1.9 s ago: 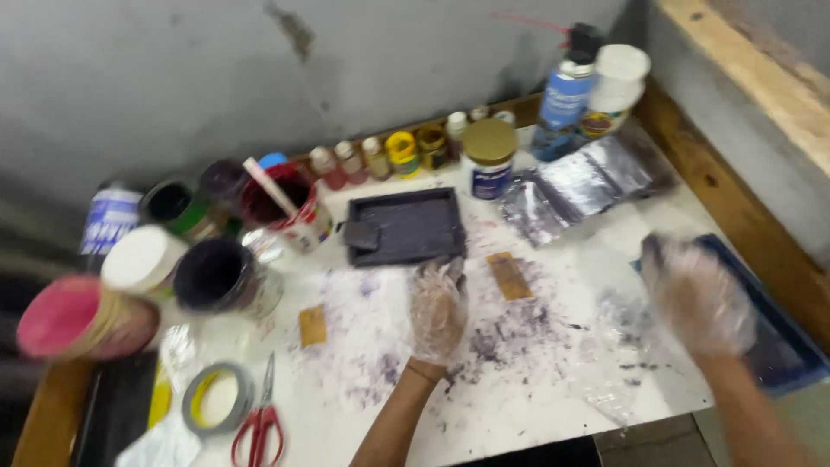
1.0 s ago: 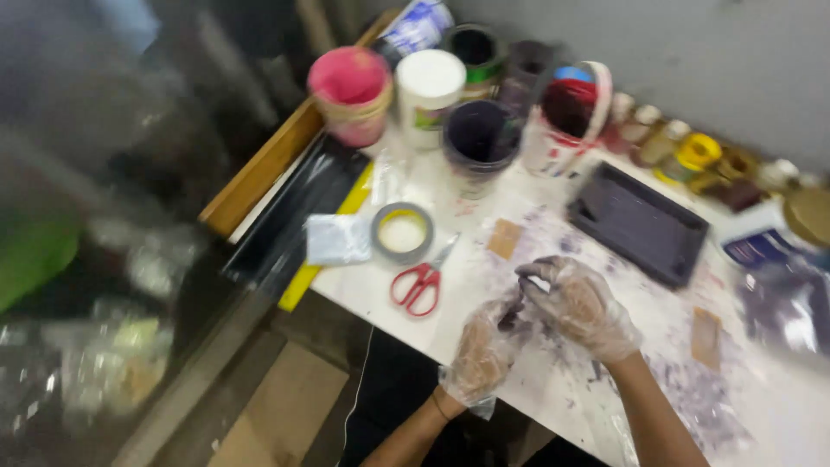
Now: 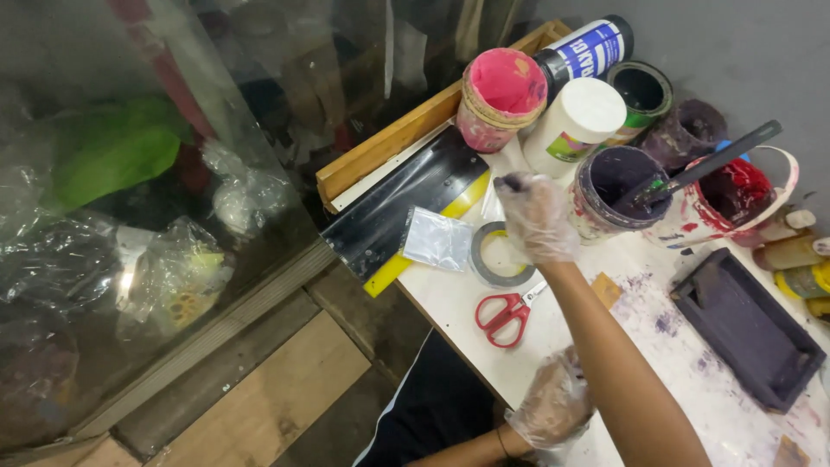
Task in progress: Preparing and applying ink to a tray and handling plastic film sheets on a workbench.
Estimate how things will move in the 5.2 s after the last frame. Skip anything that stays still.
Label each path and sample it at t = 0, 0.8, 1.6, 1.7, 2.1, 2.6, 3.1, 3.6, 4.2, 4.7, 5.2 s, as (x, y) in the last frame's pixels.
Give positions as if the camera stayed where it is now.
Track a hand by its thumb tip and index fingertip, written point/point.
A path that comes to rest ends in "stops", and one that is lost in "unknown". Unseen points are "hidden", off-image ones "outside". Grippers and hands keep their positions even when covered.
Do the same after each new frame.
long clear plastic film strip: (498, 197) (543, 250) (561, 250) (561, 251) (565, 251) (580, 263) (563, 269) (561, 252) (561, 253) (563, 265) (568, 307)
left hand: (602, 382)/(604, 357) (555, 267)/(550, 272) (567, 255)/(565, 252) (567, 257)/(570, 255) (576, 263)/(583, 268) (604, 266)/(600, 259) (565, 230)/(542, 241) (509, 188)/(495, 181) (505, 193)/(442, 146) (573, 241)/(551, 279) (564, 272)/(573, 277)
right hand: (499, 183)/(499, 190) (622, 293)/(624, 291) outside outside (730, 433)/(741, 425) (605, 293)/(627, 251) (613, 257)/(614, 250) (623, 274)/(625, 268) (628, 284)/(629, 268) (604, 281)/(611, 267) (602, 359)/(599, 336)

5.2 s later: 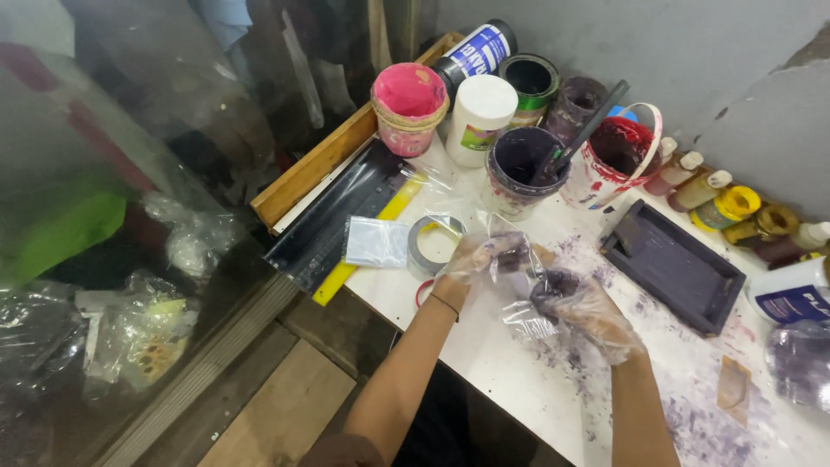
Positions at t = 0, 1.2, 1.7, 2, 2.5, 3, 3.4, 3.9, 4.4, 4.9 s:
long clear plastic film strip: (512, 279) (543, 275) (555, 282) (560, 285) (578, 291) (630, 301) (661, 325) (679, 333) (667, 327) (662, 331)
crinkled clear plastic film: (425, 182) (425, 182) (425, 182) (401, 180) (391, 192) stops
left hand: (499, 246)/(508, 250) (468, 198)/(454, 190) (471, 220)/(463, 205) (441, 217)/(413, 221) (456, 245)/(429, 225) (545, 294)/(516, 285) (565, 329)/(568, 288) (566, 330)/(563, 286) (554, 328)/(543, 278) (551, 324)/(549, 287)
right hand: (534, 313)/(531, 294) (593, 318)/(592, 311) (592, 314)/(592, 305) (607, 321)/(608, 299) (641, 324)/(652, 313) (671, 338)/(687, 346) (701, 367)/(717, 351) (718, 372)/(733, 357) (693, 372)/(694, 365) (704, 374)/(706, 369)

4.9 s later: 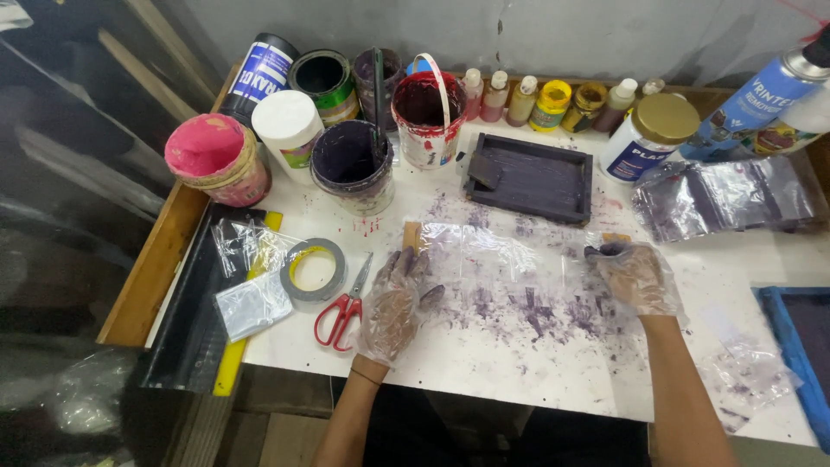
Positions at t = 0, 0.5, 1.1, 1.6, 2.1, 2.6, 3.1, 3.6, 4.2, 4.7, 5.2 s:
long clear plastic film strip: (506, 259) (511, 259) (516, 257) (514, 256) (518, 255) (526, 256) stops
dark ink-stained tray frame: (529, 179) (529, 179) (529, 179) (529, 179) (529, 179) (529, 179) (528, 178) (483, 223) (466, 249) stops
left hand: (440, 292)/(427, 259) (445, 294)/(433, 259) (446, 293)/(432, 260) (458, 280)/(451, 247) (451, 284)/(442, 248) (451, 271)/(436, 237) (424, 273)/(436, 237) (430, 266)/(420, 224) (432, 268)/(426, 234) (428, 263)/(416, 231) (331, 171)/(321, 188)
right hand: (590, 259)/(593, 253) (593, 261)/(598, 259) (591, 256)/(602, 254) (565, 277)/(573, 245) (598, 292)/(599, 252) (587, 201)/(588, 188) (558, 152)/(567, 146) (515, 238)/(517, 237) (489, 277)/(500, 264) (495, 277)/(507, 261) (481, 264)/(493, 242)

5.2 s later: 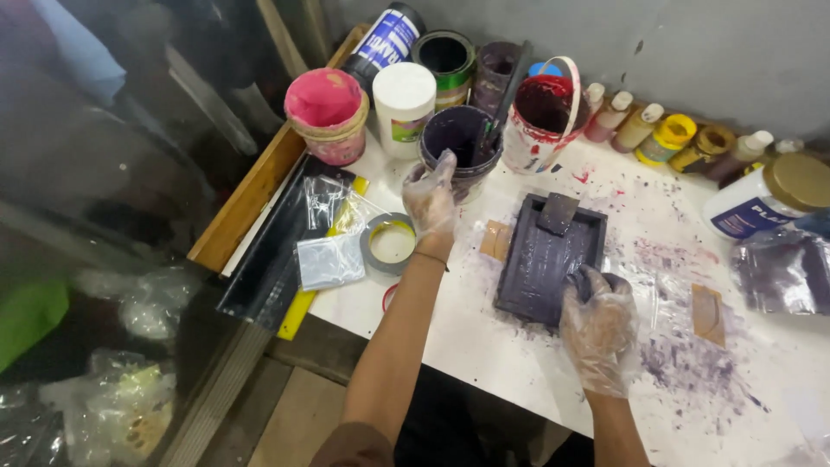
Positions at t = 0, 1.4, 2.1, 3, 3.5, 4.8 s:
white tub of dark purple ink: (459, 150) (576, 203) (588, 186) stops
long dark ink spatula: (506, 100) (653, 267) (668, 265) (651, 271) (673, 272) (684, 280)
left hand: (450, 153)/(426, 167) (568, 244)/(555, 222) (574, 231)/(569, 207) (575, 235)/(573, 207) (570, 234)/(568, 206) (569, 236)/(567, 207)
right hand: (571, 284)/(587, 264) (698, 287)/(671, 261) (681, 276)/(685, 260) (647, 277)/(645, 262) (673, 294)/(670, 275) (680, 302)/(680, 284)

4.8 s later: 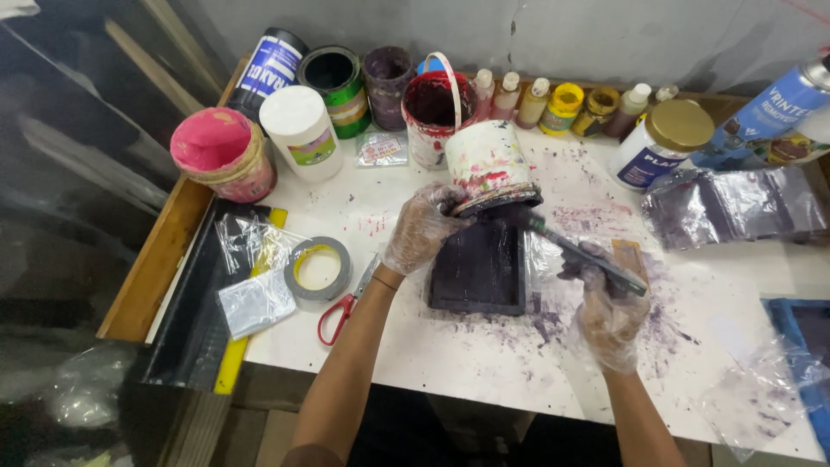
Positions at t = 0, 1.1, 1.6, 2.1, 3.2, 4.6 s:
small ink-stained squeegee card: hidden hidden hidden (468, 200) (478, 199) (471, 305)
white tub of dark purple ink: (493, 169) (482, 166) (443, 181) (359, 173) (356, 163) (356, 163)
long dark ink spatula: (573, 246) (571, 236) (525, 188) (383, 107) stops
left hand: (477, 225)/(469, 198) (473, 218)/(460, 192) (440, 194)/(424, 194) (355, 181)/(348, 185) (494, 316)/(453, 242) (478, 291)/(450, 238)
right hand: (585, 266)/(583, 248) (587, 246)/(585, 232) (530, 211)/(543, 180) (474, 186)/(473, 165) (488, 203)/(482, 194) (483, 285)/(473, 275)

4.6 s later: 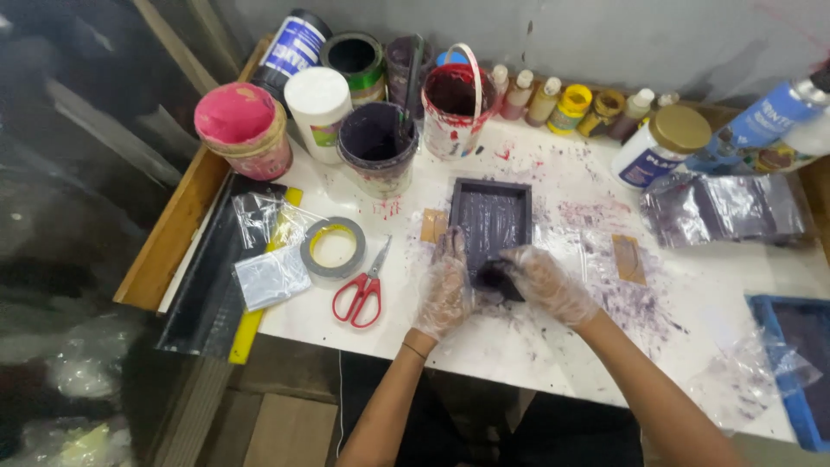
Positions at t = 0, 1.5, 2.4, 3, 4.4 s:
dark ink-stained tray frame: (490, 239) (490, 244) (446, 243) (500, 248) (541, 259)
small ink-stained squeegee card: (503, 279) (539, 170) stops
left hand: (487, 280)/(464, 227) (467, 236)/(448, 223) (416, 252)/(401, 261) (471, 253)/(452, 258) (505, 261)/(497, 268)
right hand: (495, 273)/(485, 262) (556, 268)/(563, 243) (570, 275)/(577, 243) (578, 277)/(586, 241) (592, 282)/(595, 250)

